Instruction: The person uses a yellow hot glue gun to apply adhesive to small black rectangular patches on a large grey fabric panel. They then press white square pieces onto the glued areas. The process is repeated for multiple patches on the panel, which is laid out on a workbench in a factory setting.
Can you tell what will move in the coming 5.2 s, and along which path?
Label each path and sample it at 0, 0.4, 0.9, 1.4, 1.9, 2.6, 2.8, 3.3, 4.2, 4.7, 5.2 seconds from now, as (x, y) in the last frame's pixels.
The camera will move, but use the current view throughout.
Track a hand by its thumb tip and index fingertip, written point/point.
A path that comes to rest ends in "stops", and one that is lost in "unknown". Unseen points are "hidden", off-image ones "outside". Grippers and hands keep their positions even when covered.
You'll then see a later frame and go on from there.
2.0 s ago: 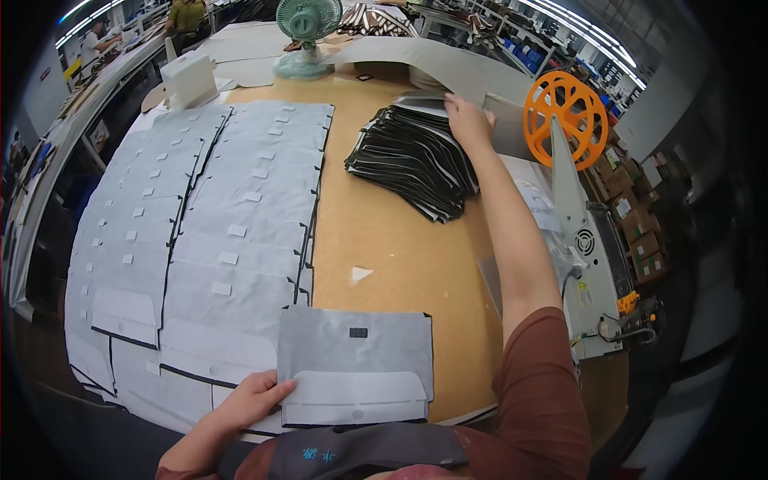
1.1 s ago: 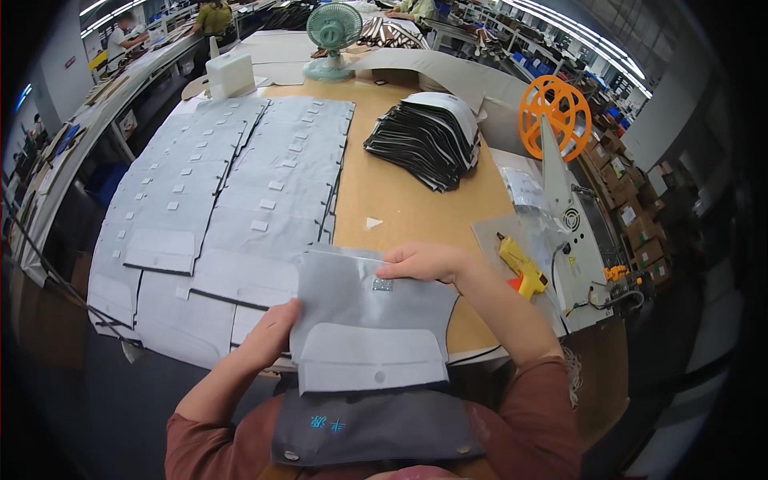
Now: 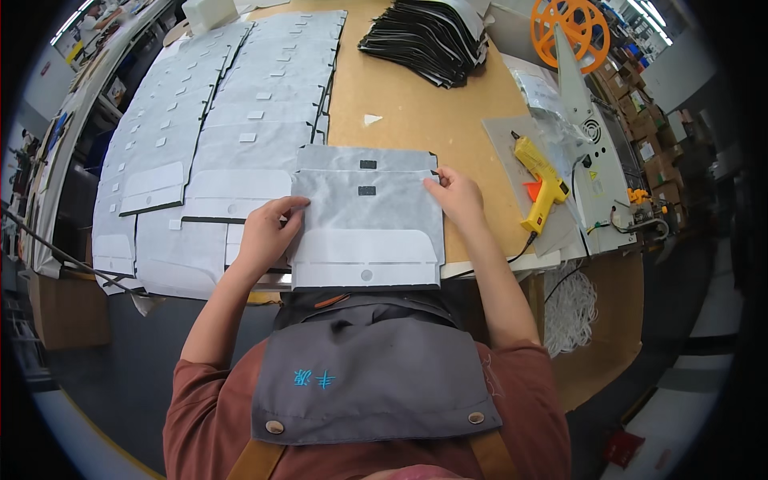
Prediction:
grey fabric panel: (366, 160) (366, 160) (366, 160) (369, 163) (382, 139) (397, 138) stops
grey fabric panel: (366, 228) (368, 231) (369, 231) (368, 231) (394, 203) (396, 175) stops
grey fabric panel: (460, 11) (460, 11) (460, 11) (460, 11) (460, 11) (460, 11) outside outside (384, 144) (390, 240) (393, 229)
left hand: (296, 215)/(303, 203) (301, 219)/(305, 208) (305, 190)/(304, 162) (319, 166)/(313, 138) (331, 146)/(327, 133) (332, 124)/(330, 117) (329, 137)/(331, 134) (334, 147)/(337, 142) (313, 122)/(353, 193) (343, 213)/(336, 219) (334, 207)/(334, 175)
right hand: (425, 183)/(435, 181) (429, 189)/(439, 188) (430, 164)/(446, 142) (418, 175)/(429, 164) (440, 145)/(440, 136) (458, 79)/(473, 63) (452, 16)/(467, 2) (429, 3)/(437, 9) (464, 151)/(473, 141) (423, 194)/(428, 174) (441, 176)/(452, 176)

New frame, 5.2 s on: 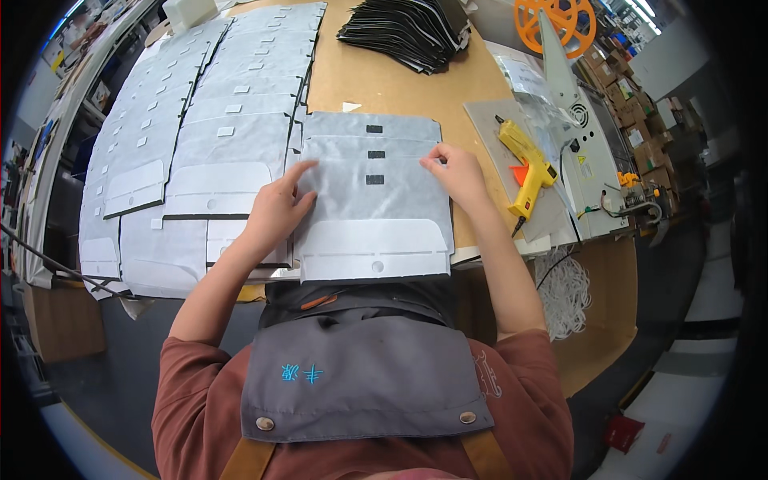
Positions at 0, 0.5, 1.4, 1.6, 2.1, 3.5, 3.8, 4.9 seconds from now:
grey fabric panel: (372, 127) (372, 127) (371, 127) (373, 109) stops
grey fabric panel: (372, 150) (372, 150) (370, 152) (375, 133) stops
grey fabric panel: (374, 218) (376, 222) (374, 223) (380, 201) stops
yellow hot glue gun: (529, 162) (529, 162) (529, 162) (529, 162) (529, 162) (650, 221) (624, 174) (440, 172)
left hand: (313, 198)/(313, 165) (306, 191)/(300, 158) (318, 144)/(309, 121) (319, 126)/(309, 104) (338, 176)/(343, 155) (454, 187)/(454, 185) (356, 202)/(360, 192) (332, 218)/(344, 203)
right hand: (423, 162)/(435, 162) (425, 168)/(435, 159) (430, 161)/(445, 127) (431, 142)/(446, 109) (401, 171)/(418, 134) (642, 248)/(641, 212) (626, 216)/(610, 178) (458, 223)/(451, 193)

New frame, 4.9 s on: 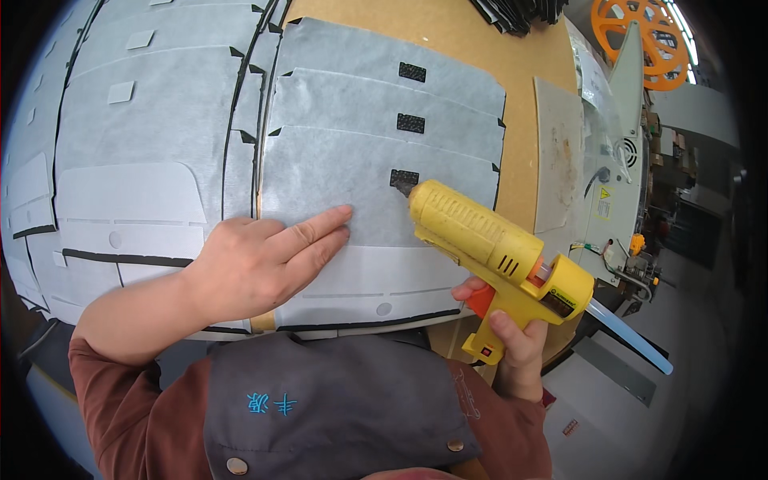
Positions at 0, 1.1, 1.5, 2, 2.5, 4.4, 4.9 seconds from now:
right hand: (490, 316)/(491, 257) (491, 308)/(492, 251) (491, 303)/(488, 247) (502, 303)/(501, 252) stops

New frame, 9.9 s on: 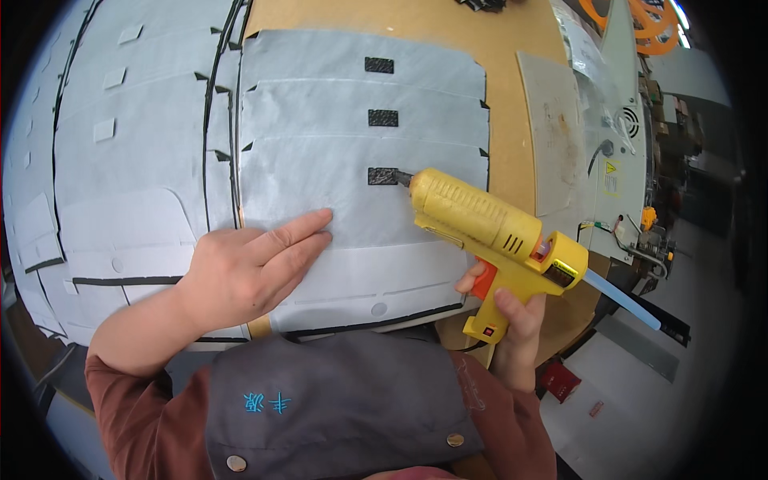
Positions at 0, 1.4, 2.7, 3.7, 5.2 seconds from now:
yellow hot glue gun: (500, 238) (573, 192) (562, 190) stops
small white square piece: hidden hidden (393, 293) (343, 275) (384, 174)
small white square piece: hidden hidden (401, 287) (361, 274) (350, 271)
left hand: (291, 257)/(313, 237) (302, 250)/(322, 230) (323, 276)/(352, 213) (324, 279)/(319, 280) (335, 197)/(376, 176)
right hand: (497, 293)/(489, 242) (576, 204)/(557, 184) (395, 289)/(410, 277) (378, 272)/(383, 259) (398, 205)/(406, 167)

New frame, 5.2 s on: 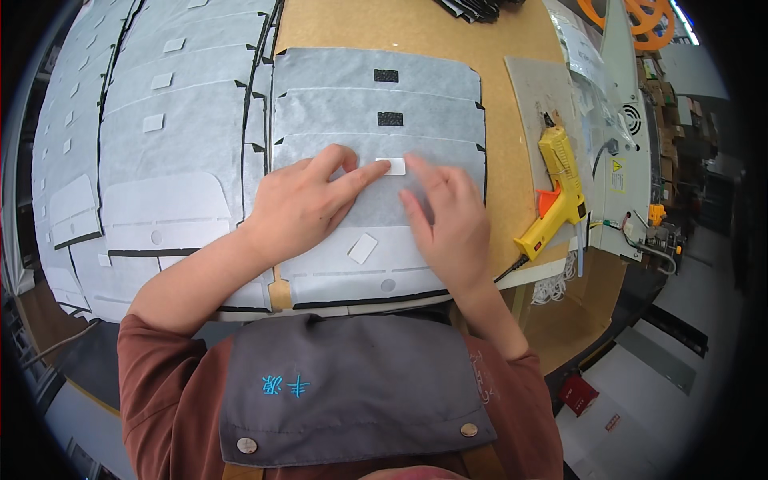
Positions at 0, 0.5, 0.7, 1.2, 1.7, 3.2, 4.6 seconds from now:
left hand: (351, 187)/(385, 169) (353, 187)/(382, 167) (355, 225)/(376, 199) (353, 255)/(355, 241) (343, 237)/(357, 233) (343, 247)/(338, 271) (307, 329)/(314, 312)
right hand: (406, 195)/(410, 161) (398, 201)/(402, 166) (396, 196)/(399, 162) (399, 197)/(416, 164) (389, 275)/(392, 268) (536, 273)/(535, 283) unknown

